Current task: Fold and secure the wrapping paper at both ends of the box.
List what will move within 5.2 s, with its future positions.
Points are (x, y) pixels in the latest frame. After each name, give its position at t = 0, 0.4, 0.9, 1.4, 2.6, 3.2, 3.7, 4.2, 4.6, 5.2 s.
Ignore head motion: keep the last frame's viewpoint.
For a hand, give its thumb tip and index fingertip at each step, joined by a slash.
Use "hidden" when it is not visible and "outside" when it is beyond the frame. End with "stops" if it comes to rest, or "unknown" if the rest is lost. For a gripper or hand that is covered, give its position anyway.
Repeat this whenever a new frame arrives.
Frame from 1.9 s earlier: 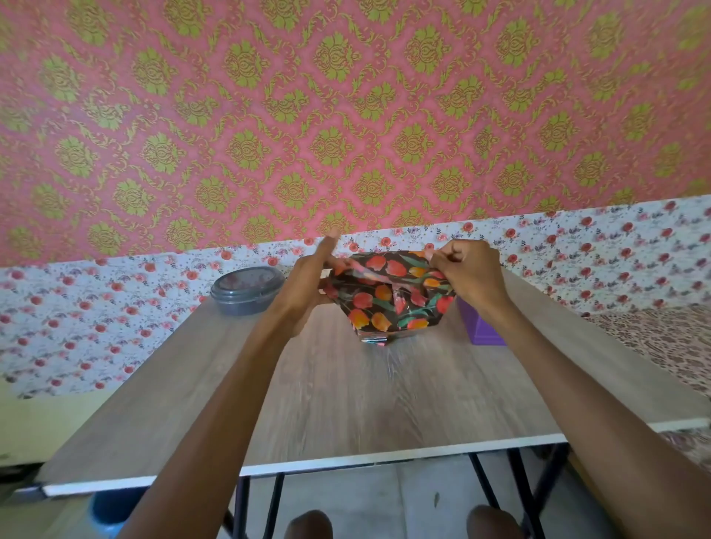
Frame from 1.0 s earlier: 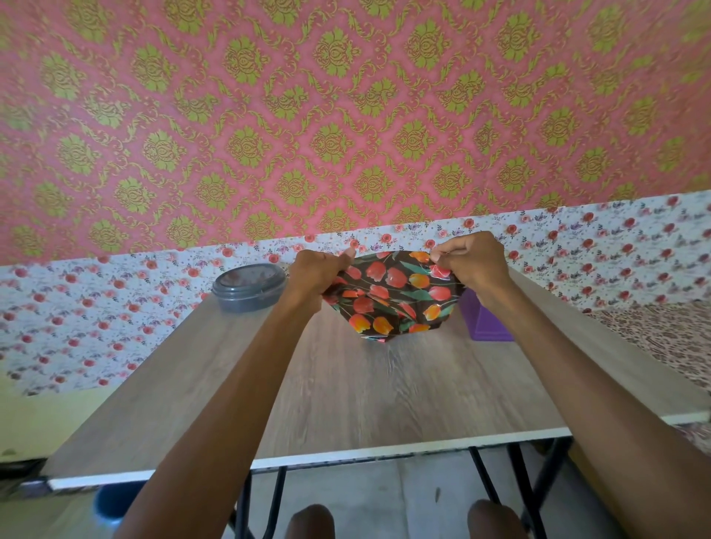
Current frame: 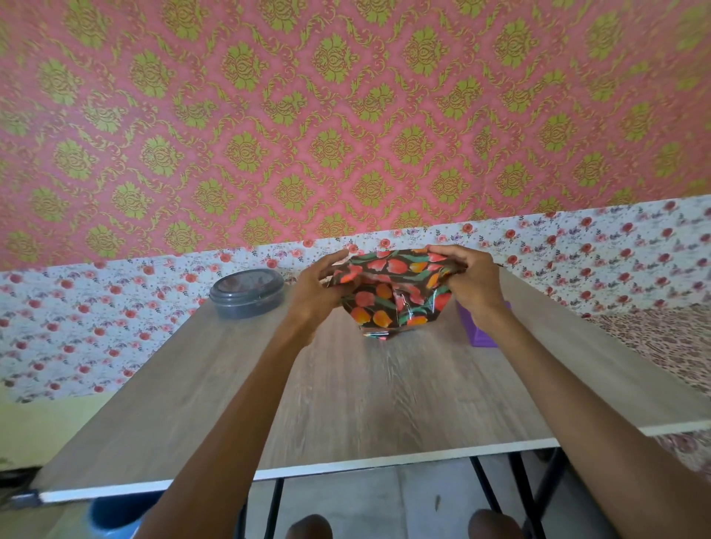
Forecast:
box wrapped in tulip-print paper: (392, 291) (390, 291) (390, 286) (389, 287) (394, 288) (397, 292) (397, 314) (396, 324) stops
left hand: (358, 282)/(349, 253) (336, 262)/(344, 258) (348, 262)/(346, 256) (344, 251)/(349, 275) (355, 264)/(346, 265) (352, 280)/(360, 262) (357, 318)/(360, 301) (344, 351)/(366, 331) (348, 361)/(353, 347) (342, 376)/(340, 376)
right hand: (435, 282)/(432, 251) (429, 264)/(430, 248) (427, 256)/(431, 246) (425, 260)/(426, 248) (425, 265)/(432, 250) (436, 282)/(429, 256) (428, 329)/(427, 300) (442, 374)/(432, 322) (432, 326)/(435, 325) (438, 333)/(434, 325)

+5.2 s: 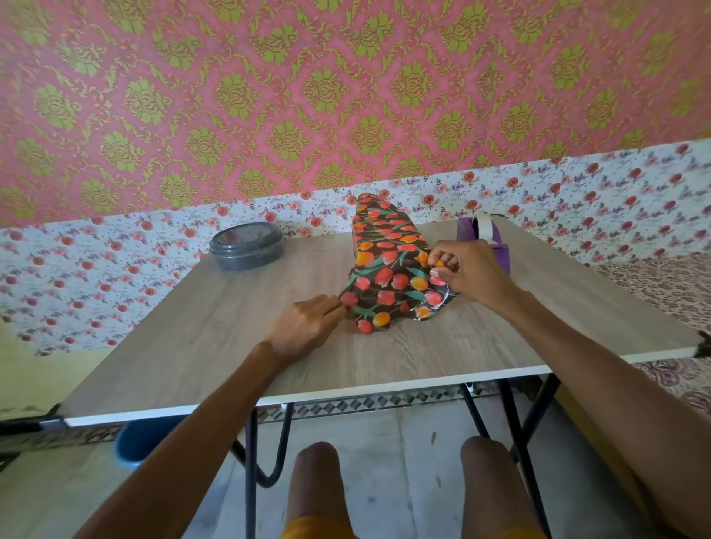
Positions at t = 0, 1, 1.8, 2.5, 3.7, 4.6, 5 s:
box wrapped in tulip-print paper: (391, 267) (392, 264) (393, 265) (387, 223) (392, 220) (386, 209) (385, 218)
left hand: (341, 316)/(339, 316) (361, 266)/(351, 268) (366, 281)/(349, 265) (349, 210)/(349, 196) (361, 220)/(347, 188) (323, 163)/(331, 143) (315, 144)/(328, 145)
right hand: (434, 275)/(431, 267) (436, 262)/(438, 257) (434, 285)/(434, 277) (417, 207)/(421, 183) (423, 221)/(422, 177) (436, 156)/(434, 146) (430, 154)/(428, 149)

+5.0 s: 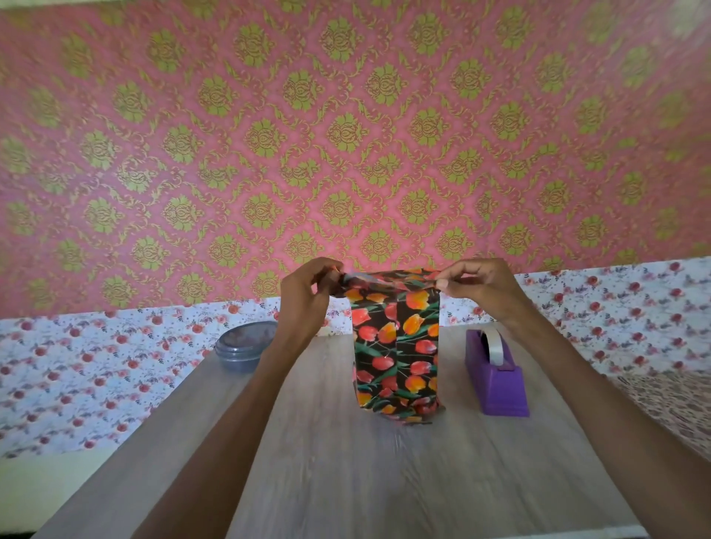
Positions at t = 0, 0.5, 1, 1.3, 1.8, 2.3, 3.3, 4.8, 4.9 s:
box wrapped in tulip-print paper: (397, 345) (398, 356) (398, 370) (402, 384) (403, 393) (410, 392) (413, 385) (396, 348) (394, 347)
left hand: (332, 273)/(344, 274) (340, 284)/(352, 276) (355, 280)/(361, 283) (363, 301)/(369, 305) (361, 315)/(369, 315) (362, 320)/(364, 316) (391, 335)/(385, 337) (362, 349)/(339, 355) (370, 360)/(365, 365)
right hand: (438, 286)/(437, 282) (431, 285)/(431, 283) (425, 294)/(425, 296) (435, 307)/(433, 310) (433, 316)/(433, 320) (443, 310)/(444, 316) (442, 333)/(439, 318) (430, 347)/(438, 363) (430, 357)/(437, 371)

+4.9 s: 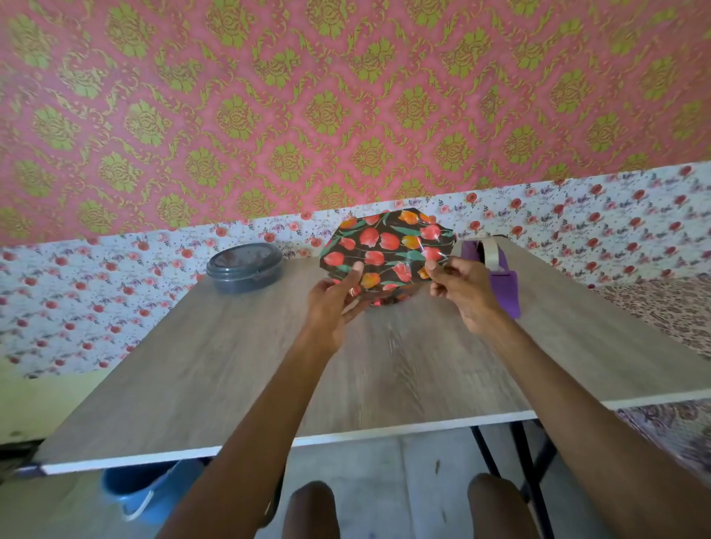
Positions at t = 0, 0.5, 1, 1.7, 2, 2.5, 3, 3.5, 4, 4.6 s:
box wrapped in tulip-print paper: (388, 255) (394, 258) (398, 257) (400, 252) (404, 252) (407, 250) (407, 250) (412, 251) (423, 250) (422, 252)
purple tape dispenser: (498, 282) (498, 282) (498, 282) (498, 282) (498, 282) (498, 282) (498, 282) (498, 282) (497, 271) (492, 267)
left hand: (363, 268)/(358, 274) (363, 284)/(356, 278) (355, 290)/(318, 260) (398, 281)/(383, 219) (402, 270)/(393, 213) (403, 269)/(399, 217) (403, 272)/(395, 216) (410, 276)/(400, 219) (432, 278)/(413, 219) (435, 281)/(416, 220)
right hand: (425, 263)/(432, 276) (432, 286)/(436, 288) (437, 284)/(440, 290) (429, 266)/(430, 271) (433, 258)/(437, 261) (435, 264)/(442, 257) (435, 256)/(439, 255) (467, 250)/(462, 252) (496, 273)/(503, 275) (497, 267)/(490, 262)

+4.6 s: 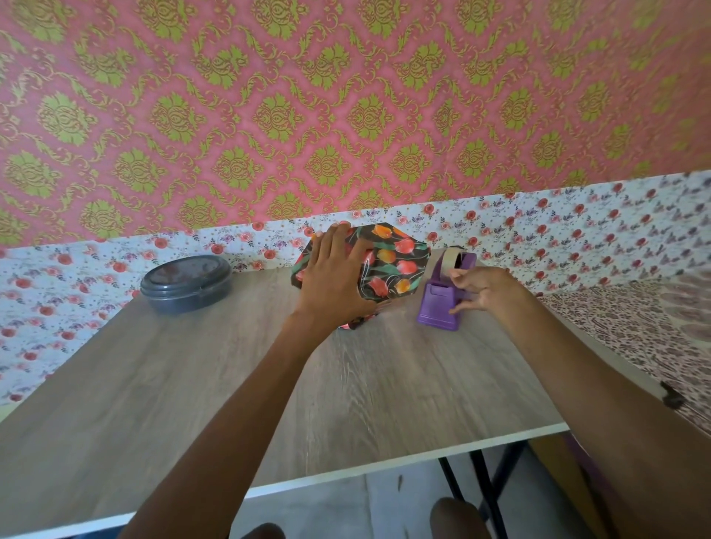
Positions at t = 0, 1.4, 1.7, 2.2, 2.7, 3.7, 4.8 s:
box wrapped in tulip-print paper: (375, 270) (374, 268) (369, 267) (363, 265) (363, 266) (357, 263) (325, 293)
left hand: (389, 301)/(369, 236) (379, 298)/(366, 234) (368, 301)/(363, 232) (368, 294)/(359, 231) (364, 294)/(361, 231) (355, 295)/(358, 229) (325, 264)/(315, 234)
right hand: (452, 283)/(447, 278) (443, 290)/(441, 294) (385, 289)/(377, 287) (368, 281)/(399, 253) (367, 281)/(399, 253) (366, 274)/(357, 271) (343, 243)/(351, 237)

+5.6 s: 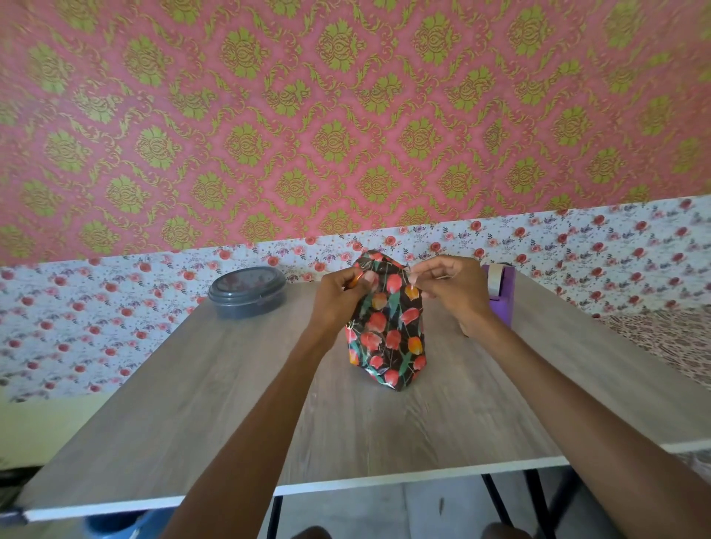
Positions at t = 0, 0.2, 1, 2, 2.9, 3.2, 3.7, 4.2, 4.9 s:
box wrapped in tulip-print paper: (386, 322) (387, 323) (389, 327) (382, 324) (381, 315) (381, 315) (380, 314) (398, 313) (415, 302)
left hand: (375, 274)/(372, 294) (377, 262)/(380, 282) (382, 267)/(396, 268) (369, 315)/(367, 291) (350, 343)/(363, 322) (367, 312)/(358, 294) (366, 319)/(359, 299) (382, 314)/(372, 288) (426, 333)/(394, 289)
right hand: (414, 279)/(415, 270) (412, 275)/(413, 274) (395, 294)/(402, 282) (404, 313)/(405, 289) (419, 319)/(406, 316) (407, 318)/(412, 306) (416, 311)/(416, 300) (433, 296)/(425, 282) (429, 324)/(444, 292)

